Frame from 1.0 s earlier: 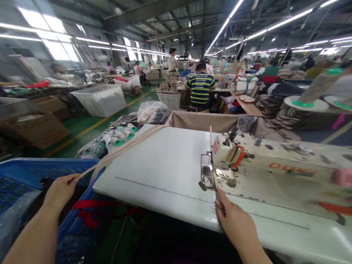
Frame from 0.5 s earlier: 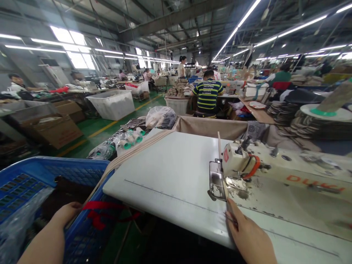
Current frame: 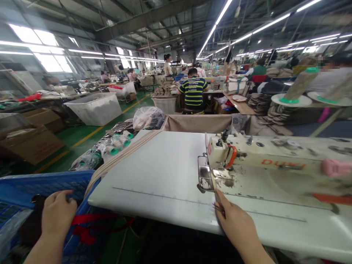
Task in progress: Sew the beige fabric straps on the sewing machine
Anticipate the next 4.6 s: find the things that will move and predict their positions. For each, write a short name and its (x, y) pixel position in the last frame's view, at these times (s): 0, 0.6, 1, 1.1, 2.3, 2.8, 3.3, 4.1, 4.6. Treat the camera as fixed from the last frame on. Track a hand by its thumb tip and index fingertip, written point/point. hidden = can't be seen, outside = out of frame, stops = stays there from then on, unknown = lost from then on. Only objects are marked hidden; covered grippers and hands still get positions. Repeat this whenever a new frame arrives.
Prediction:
beige fabric strap: (213, 182) (213, 182) (221, 213) (220, 208) (214, 185) (211, 175) (210, 172) (205, 157) (196, 146)
left hand: (78, 191)/(78, 188) (207, 198)/(207, 183) (216, 202)/(216, 185) (217, 204)/(216, 185) (219, 206)/(217, 184) (219, 201)/(213, 181) (212, 187)/(213, 176) (208, 166)/(212, 163) (207, 168)/(208, 167)
right hand: (220, 203)/(217, 189) (221, 207)/(218, 191) (224, 206)/(220, 193) (226, 203)/(221, 194) (229, 201)/(226, 202) (229, 202)/(226, 203) (229, 202)/(226, 203) stops

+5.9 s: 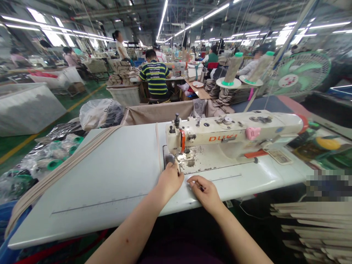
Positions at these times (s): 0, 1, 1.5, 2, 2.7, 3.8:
beige fabric strap: (158, 145) (136, 186) (141, 180) (175, 205) (178, 199) (181, 198)
beige fabric strap: hidden hidden hidden (318, 226) (308, 225) (314, 222)
small dark thread snips: (199, 186) (292, 224) (322, 233) (311, 228) (307, 232) (300, 225)
left hand: (179, 171)/(179, 168) (184, 184)/(181, 179) (185, 186)/(183, 180) (186, 187)/(182, 180) (183, 184)/(181, 181) (178, 183)/(180, 179)
right hand: (191, 182)/(188, 183) (286, 212)/(286, 216) (309, 218)/(310, 222) (298, 213)/(297, 216) (293, 217)/(285, 220) (290, 211)/(277, 212)

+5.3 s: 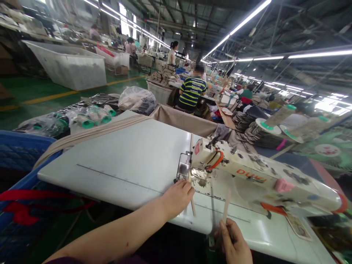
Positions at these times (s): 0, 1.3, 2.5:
beige fabric strap: (190, 170) (192, 147) hidden
beige fabric strap: (225, 214) (215, 210) (190, 195)
left hand: (188, 192)/(191, 192) (186, 184)/(190, 179) unknown
right hand: (220, 222)/(219, 223) (214, 218)/(210, 211) (193, 202)/(190, 190)

